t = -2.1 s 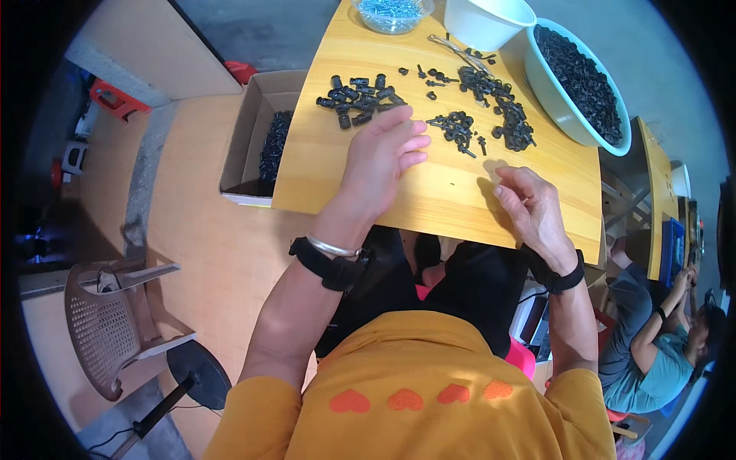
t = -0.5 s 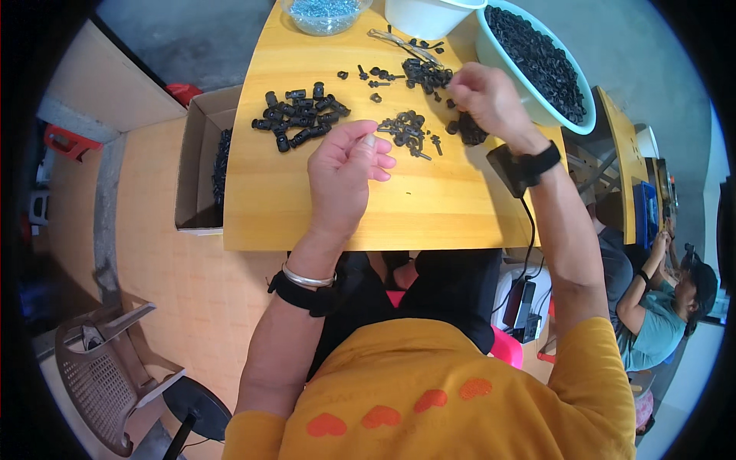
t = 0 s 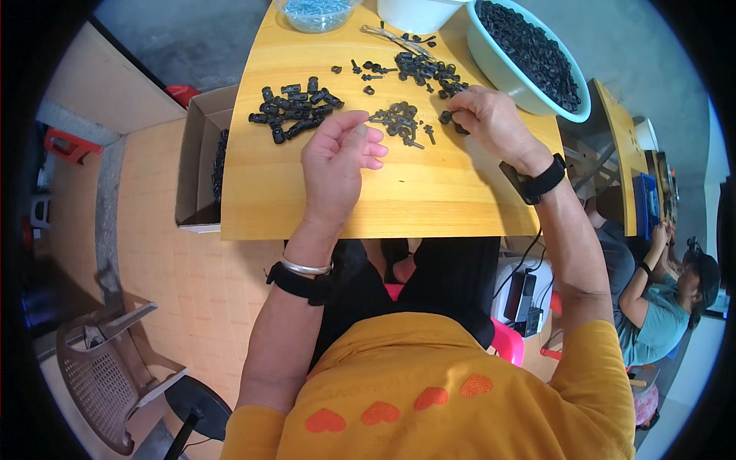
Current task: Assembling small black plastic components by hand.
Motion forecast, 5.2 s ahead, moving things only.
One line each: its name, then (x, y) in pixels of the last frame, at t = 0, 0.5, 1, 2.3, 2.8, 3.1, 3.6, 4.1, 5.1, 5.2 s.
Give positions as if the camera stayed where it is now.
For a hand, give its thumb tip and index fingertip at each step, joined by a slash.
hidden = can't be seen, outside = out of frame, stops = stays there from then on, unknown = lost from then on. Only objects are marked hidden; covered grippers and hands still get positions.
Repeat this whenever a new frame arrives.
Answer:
black plastic cylindrical housing: (445, 117) (426, 124) (414, 159) (417, 192) (425, 172) (429, 181) (423, 181) (425, 184) (385, 155) (388, 157)
left hand: (363, 127)/(368, 118) (387, 129)/(391, 136) (401, 158)/(415, 162) (421, 172)/(410, 176) (415, 167)/(420, 175) (423, 176)/(421, 190) (417, 181)/(426, 168) (421, 190)/(426, 175) (386, 161)/(390, 159) (386, 160)/(390, 158)
right hand: (462, 113)/(453, 103) (443, 129)/(441, 118) (446, 166)/(433, 149) (424, 187)/(415, 188) (442, 170)/(434, 168) (436, 174)/(430, 179) (435, 178)/(430, 178) (436, 180)/(435, 183) (435, 141)/(437, 140) (431, 136)/(433, 135)

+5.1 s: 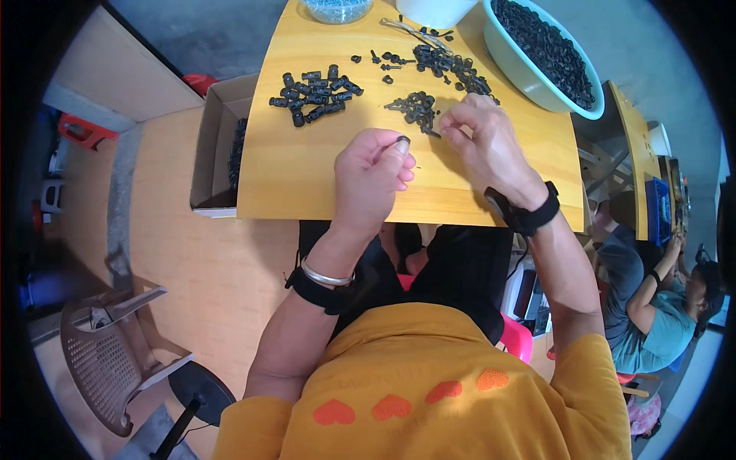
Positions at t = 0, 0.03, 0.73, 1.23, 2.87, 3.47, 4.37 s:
black plastic cylindrical housing: (403, 141) (405, 143) (404, 140) (399, 134) (434, 156) (429, 160) (429, 163)
small black plastic pin: hidden hidden hidden (423, 136) (438, 150) (430, 154) (430, 158)
left hand: (404, 147)/(408, 146) (404, 146)/(408, 145) (403, 142)/(406, 141) (398, 136)/(401, 134) (434, 164)/(434, 157) (426, 163)/(427, 158) (424, 161)/(428, 164)
right hand: (451, 130)/(453, 129) (447, 126)/(449, 125) (432, 117)/(434, 117) (431, 139)/(440, 142) (445, 155)/(440, 150) (440, 160)/(437, 153) (425, 183)/(433, 157)

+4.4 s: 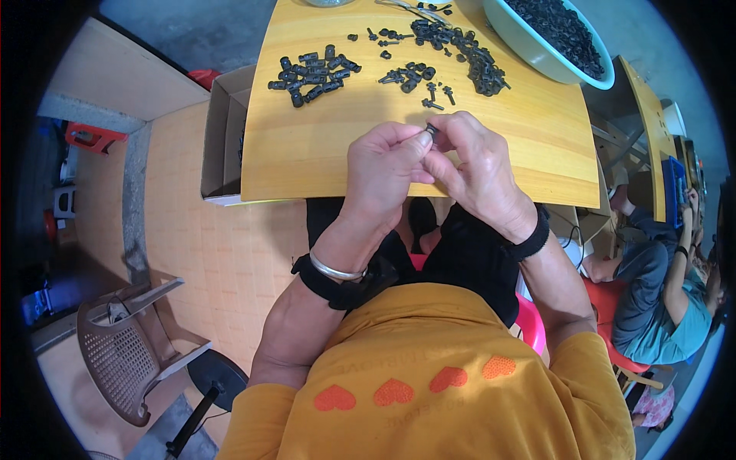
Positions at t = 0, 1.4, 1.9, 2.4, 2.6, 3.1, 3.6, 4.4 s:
black plastic cylindrical housing: (430, 133) (309, 103) stops
black plastic cylindrical housing: hidden hidden (470, 33) (439, 81) (440, 108) (433, 105) (421, 87) (415, 101)
left hand: (425, 132)/(430, 135) (371, 88)/(364, 82) (385, 94)/(392, 88) (406, 91)/(411, 83) (429, 106)/(434, 98) (427, 110)/(432, 102) (421, 94)/(424, 92) (415, 105)/(414, 103)
right hand: (427, 154)/(434, 127) (505, 55)/(497, 47) (475, 35)/(478, 34) (457, 77)/(466, 82) (451, 107)/(463, 110) (447, 110)/(444, 104) (465, 79)/(463, 74) (547, 47)/(555, 49)

